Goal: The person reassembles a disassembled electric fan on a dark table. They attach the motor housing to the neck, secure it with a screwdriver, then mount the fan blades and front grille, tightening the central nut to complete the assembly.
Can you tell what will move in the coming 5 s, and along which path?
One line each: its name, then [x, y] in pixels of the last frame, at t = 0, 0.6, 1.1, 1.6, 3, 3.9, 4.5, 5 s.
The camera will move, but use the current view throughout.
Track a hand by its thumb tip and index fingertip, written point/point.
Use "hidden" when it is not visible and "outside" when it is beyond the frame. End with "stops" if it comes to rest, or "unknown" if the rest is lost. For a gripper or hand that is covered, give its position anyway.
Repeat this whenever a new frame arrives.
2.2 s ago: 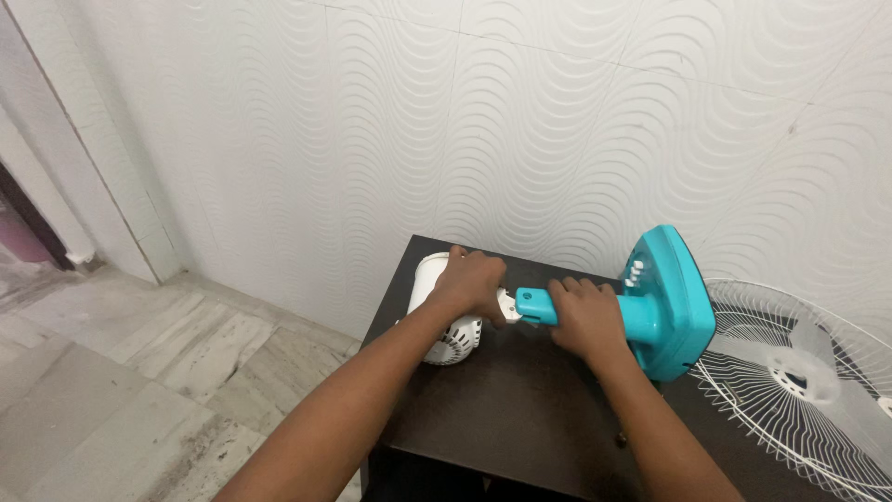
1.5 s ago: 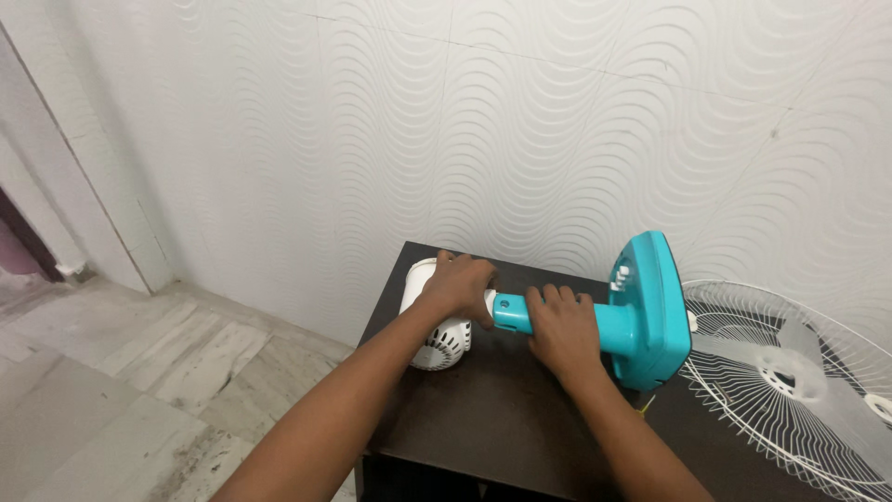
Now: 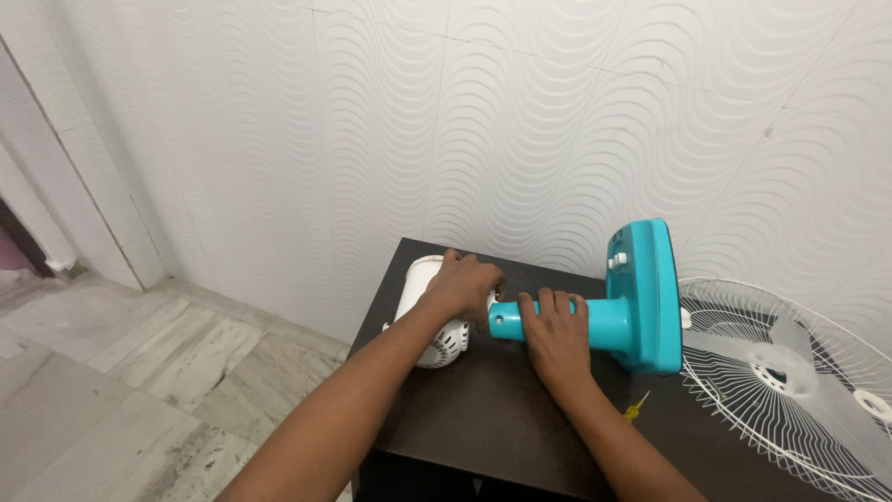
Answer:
teal fan base with neck: [613, 314] [615, 309] [613, 307] [611, 310] [611, 310] [611, 310] [613, 313] [595, 300]
metal bolt: hidden hidden hidden hidden [746, 238] [497, 293] [499, 302] [500, 309]
right hand: [535, 320]/[525, 291] [538, 321]/[529, 290] [528, 333]/[529, 287] [642, 322]/[628, 302] [749, 254]/[755, 253] [498, 318]/[495, 307] [503, 331]/[503, 311] [573, 377]/[574, 368]

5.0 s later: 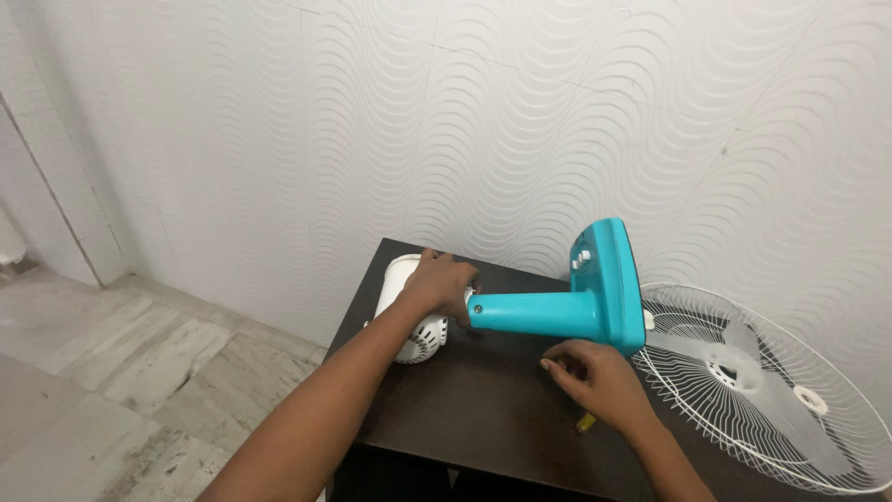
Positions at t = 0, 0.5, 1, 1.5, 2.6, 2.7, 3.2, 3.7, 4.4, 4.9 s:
yellow screwdriver: [587, 420] [587, 414] [536, 279] [491, 273] [482, 287] stops
right hand: [545, 368]/[546, 360] [596, 427]/[578, 409] [539, 285]/[553, 257] [498, 277]/[508, 251] [474, 272]/[514, 277] [479, 268]/[506, 271] [483, 275]/[488, 262] [488, 273]/[489, 259] [489, 274]/[482, 257] [481, 277]/[483, 258]

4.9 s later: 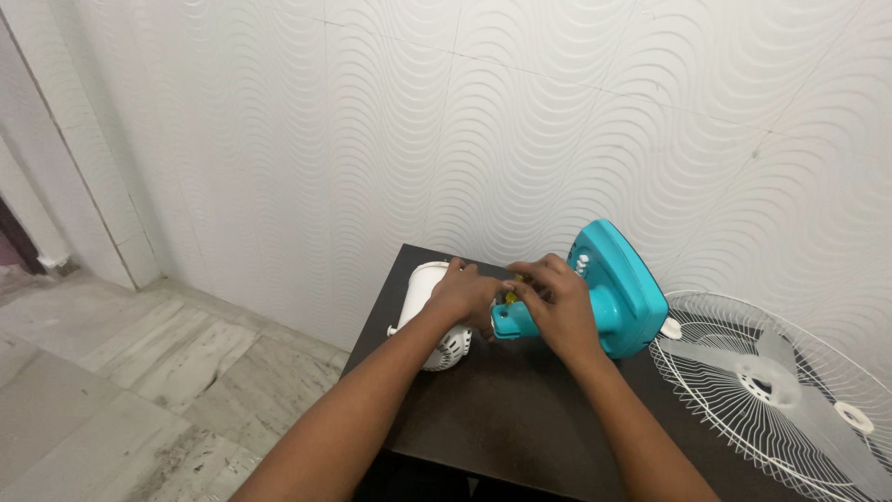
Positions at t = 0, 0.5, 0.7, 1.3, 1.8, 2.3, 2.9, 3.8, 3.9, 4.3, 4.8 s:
yellow screwdriver: [511, 294] [511, 296] [523, 292] [647, 359] [663, 363] [767, 430] [776, 458] [743, 465] [739, 462] [586, 398] hidden
left hand: [486, 345]/[504, 298] [487, 345]/[498, 303] [487, 345]/[505, 295] [484, 347]/[500, 302] [487, 348]/[496, 289] [506, 342]/[494, 294] outside/[717, 444] [600, 432]/[627, 425] [575, 423]/[580, 424] [545, 391]/[547, 381] [540, 364]/[534, 341]
right hand: [506, 284]/[509, 266] [505, 285]/[522, 280] [529, 268]/[545, 274] [617, 336]/[666, 327] [627, 339]/[658, 331] [715, 432]/[741, 431] [770, 461]/[766, 435] [736, 466]/[738, 453] [726, 462]/[732, 441] [573, 403]/[579, 360] [548, 389]/[552, 357]

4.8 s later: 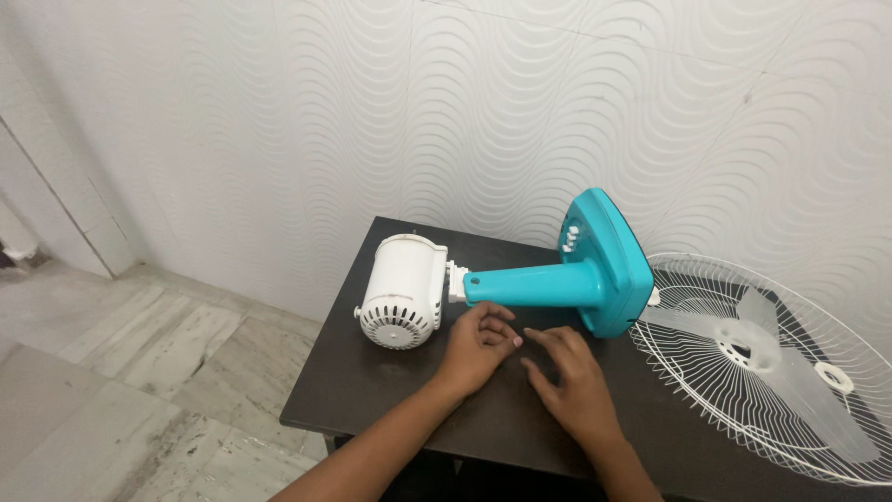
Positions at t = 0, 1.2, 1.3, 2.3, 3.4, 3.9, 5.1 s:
white fan motor housing: [404, 291] [408, 300] [409, 299] [411, 298] [422, 305] stops
teal fan base with neck: [580, 280] [581, 287] [580, 287] [593, 255] [604, 256] stops
small metal nut: hidden [471, 327] [474, 325] [458, 302] [477, 295] hidden hidden
left hand: [521, 340]/[514, 316] [470, 319]/[473, 291] [474, 315]/[474, 289] [480, 262]/[472, 254] [493, 266]/[482, 258] stops
right hand: [527, 366]/[531, 332] [473, 328]/[470, 322] [475, 328]/[473, 322] [465, 303]/[462, 300] [475, 299]/[482, 293] [491, 310]/[478, 301] [478, 345]/[479, 313]

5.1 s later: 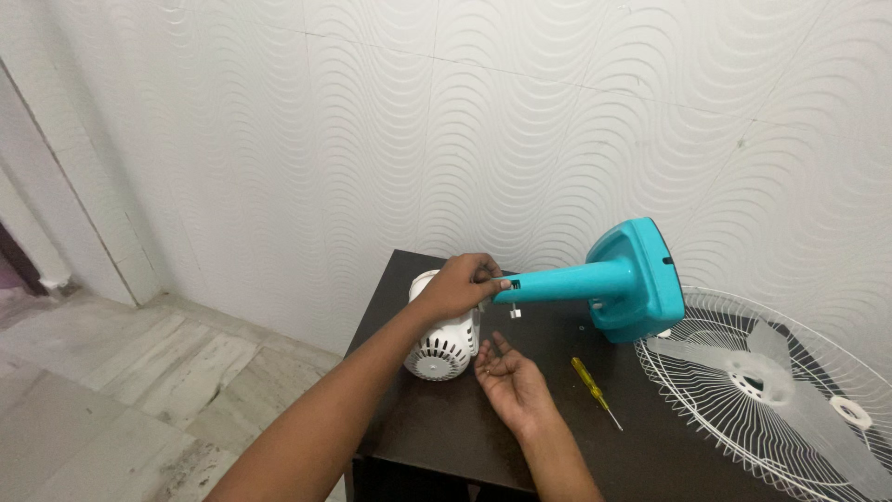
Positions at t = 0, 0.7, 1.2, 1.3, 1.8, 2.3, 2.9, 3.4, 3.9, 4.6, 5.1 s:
small metal nut: hidden hidden [519, 368] [517, 363] [505, 335] [493, 309] [502, 311] [498, 312] [501, 315] [501, 314] hidden
right hand: [494, 368]/[493, 338] [510, 356]/[510, 333] [522, 372]/[524, 360] [526, 377]/[524, 365] [518, 381]/[514, 369] [496, 314]/[498, 310] [506, 315]/[513, 320] [504, 314]/[508, 316] [503, 316]/[507, 312] stops

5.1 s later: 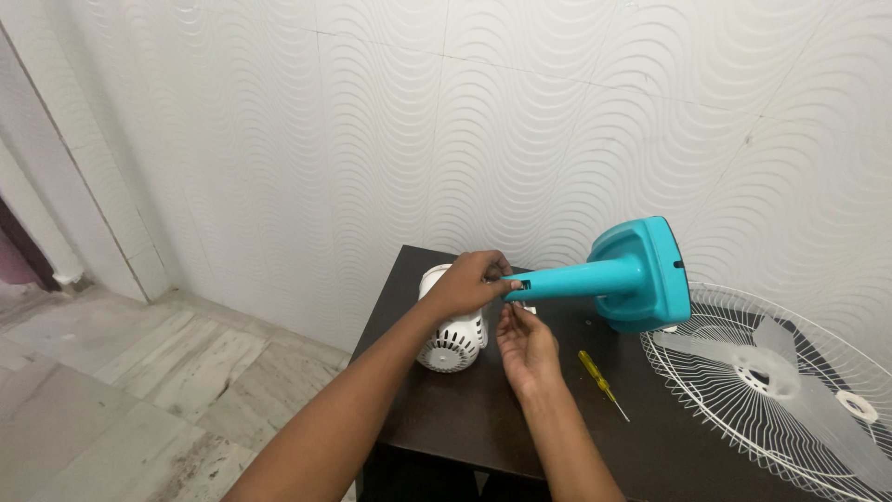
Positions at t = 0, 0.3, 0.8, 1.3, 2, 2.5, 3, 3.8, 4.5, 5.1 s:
right hand: [519, 308]/[515, 304] [520, 303]/[514, 300] [521, 303]/[512, 305] [510, 315]/[503, 308] [505, 322]/[499, 312] [509, 328]/[504, 312] [514, 330]/[506, 312] [514, 326]/[508, 311] [518, 327]/[514, 315] [528, 328]/[519, 318]

